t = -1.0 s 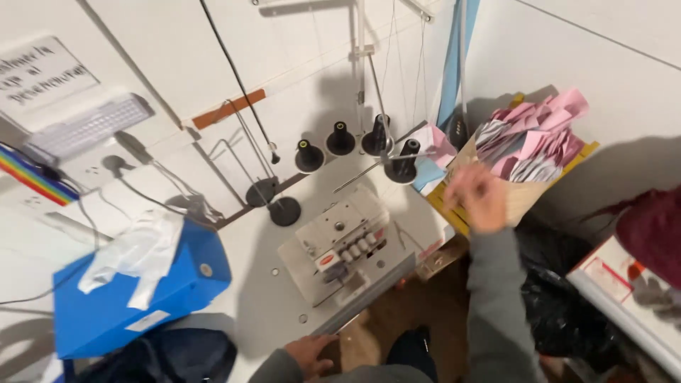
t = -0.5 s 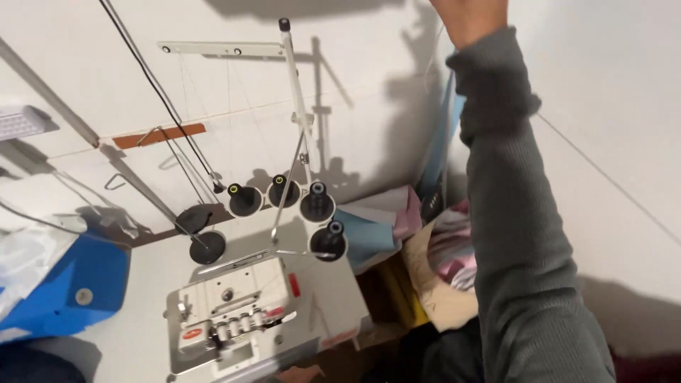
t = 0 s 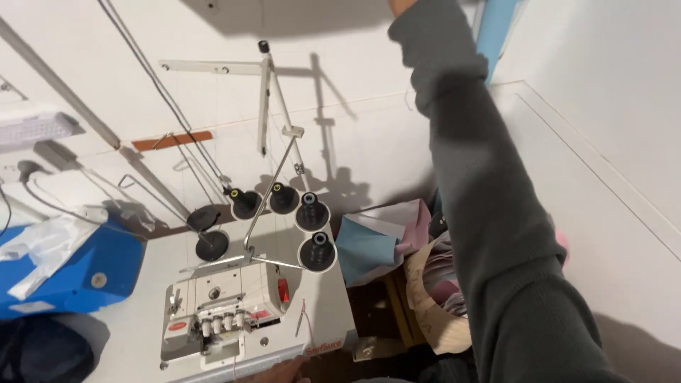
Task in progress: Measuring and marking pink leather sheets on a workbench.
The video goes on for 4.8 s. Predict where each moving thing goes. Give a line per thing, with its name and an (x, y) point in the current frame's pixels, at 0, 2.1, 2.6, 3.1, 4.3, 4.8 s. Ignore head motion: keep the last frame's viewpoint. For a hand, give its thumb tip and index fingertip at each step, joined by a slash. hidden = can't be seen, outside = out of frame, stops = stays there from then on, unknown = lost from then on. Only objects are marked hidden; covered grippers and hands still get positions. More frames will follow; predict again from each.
red and white whiteboard marker: hidden (601, 382) outside outside outside hidden
left hand: (305, 375)/(306, 356) outside outside outside unknown

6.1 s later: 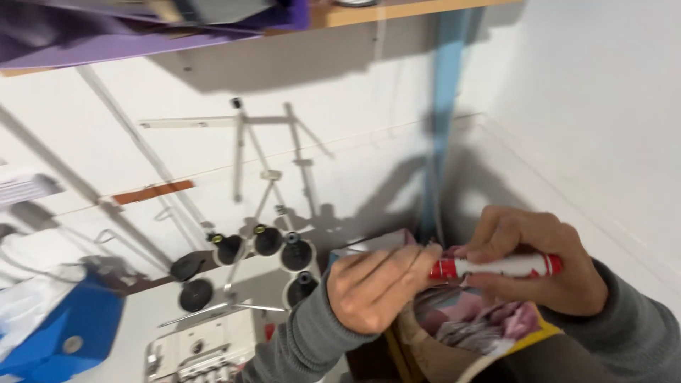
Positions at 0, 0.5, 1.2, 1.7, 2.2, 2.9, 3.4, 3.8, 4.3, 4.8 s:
red and white whiteboard marker: (495, 267) (337, 7) hidden hidden hidden hidden hidden hidden hidden hidden
left hand: (419, 267)/(425, 240) (255, 375)/(263, 358) outside outside unknown
right hand: (477, 287)/(482, 262) (309, 26)/(316, 17) unknown

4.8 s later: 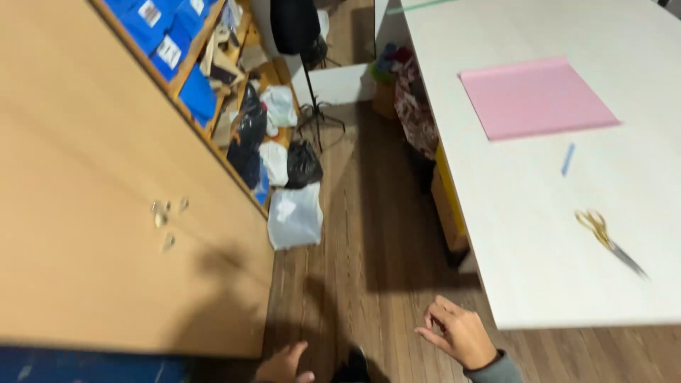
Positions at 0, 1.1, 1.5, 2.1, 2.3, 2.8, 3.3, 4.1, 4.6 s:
square folded pink leather sheet: (535, 99) (535, 99) (535, 99) (513, 75) (543, 39) (510, 100) (501, 91) (500, 95) (500, 80)
left hand: (318, 370)/(307, 340) (438, 90)/(452, 90) (461, 43)/(475, 41) (562, 44)/(543, 54) (572, 3)/(574, 7) (485, 63)/(491, 64) (471, 72)/(478, 59) (512, 59)/(534, 55) (542, 81)/(556, 80)

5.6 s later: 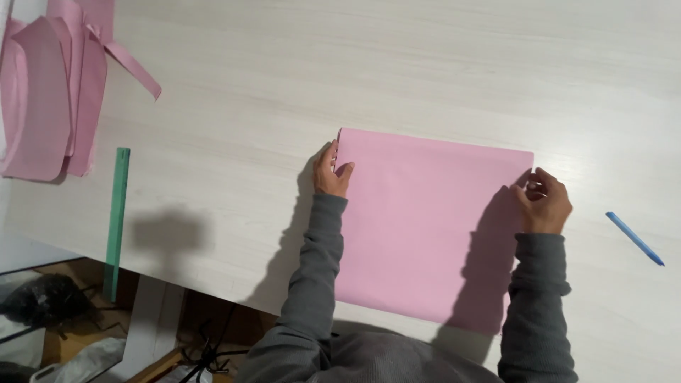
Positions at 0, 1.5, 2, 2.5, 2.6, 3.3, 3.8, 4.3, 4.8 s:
green straight ruler: (117, 223) (117, 223) (116, 223) (213, 211) (233, 214) (433, 181) (423, 178) (423, 176) (401, 196)
blue ballpoint pen: (635, 238) (635, 238) (628, 235) (621, 231) (621, 231) (540, 210) (522, 216) (515, 226) (469, 295)
left hand: (353, 166)/(333, 143) (129, 290)/(121, 298) (97, 292)/(98, 308) (268, 240)/(265, 227) (292, 240)/(290, 228) (389, 218)/(371, 176) (383, 218)/(352, 172) (384, 217)/(355, 171) (392, 180)/(376, 140)

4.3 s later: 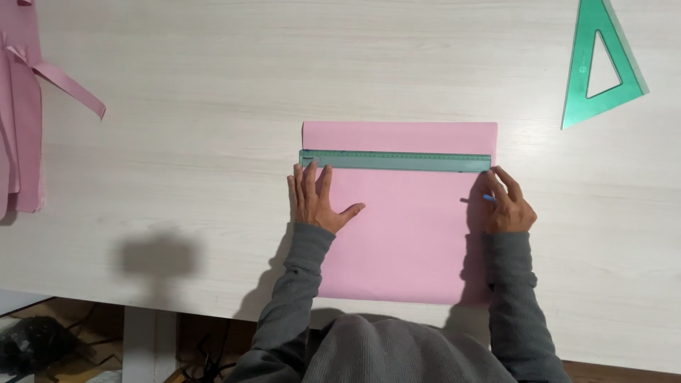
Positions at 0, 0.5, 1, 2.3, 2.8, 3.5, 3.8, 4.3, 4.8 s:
green straight ruler: (395, 162) (375, 185) (382, 211) (329, 195) stops
blue ballpoint pen: (490, 198) (455, 272) (467, 289) (429, 199) (428, 194) (358, 215) (353, 211) (352, 210) (369, 210)
left hand: (363, 207)/(326, 166) (365, 170)/(343, 132) (383, 196)/(384, 140) (333, 191)/(333, 136) stops
right hand: (495, 188)/(490, 174) (425, 271)/(423, 259) (463, 265)/(450, 252) (424, 186)/(428, 184) (422, 180)/(423, 176) (348, 198)/(358, 203) (344, 193)/(352, 200) (343, 192)/(352, 199) (359, 195)/(368, 202)

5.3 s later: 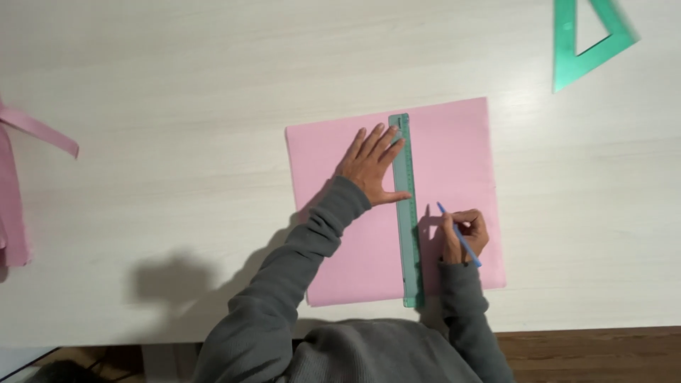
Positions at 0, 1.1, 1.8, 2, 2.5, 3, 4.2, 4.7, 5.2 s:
green straight ruler: (406, 211) (426, 194) (428, 193) (427, 193) (427, 193) (419, 220) (392, 194) stops
blue ballpoint pen: (459, 234) (480, 222) (454, 209) (454, 209) (454, 209) (514, 233) (461, 242) (456, 241) (477, 211)
left hand: (408, 198)/(400, 137) (427, 190)/(421, 126) (426, 195)/(421, 126) (425, 198)/(421, 128) (425, 198)/(421, 129) (403, 209)/(382, 158) (373, 245)/(351, 205) stops
right hand: (448, 212)/(455, 219) (463, 206)/(470, 213) (442, 188)/(453, 194) (442, 188)/(452, 195) (442, 187)/(452, 195) (498, 206)/(497, 200) (487, 216)/(464, 196) (488, 218)/(466, 195) (462, 193)/(467, 192)

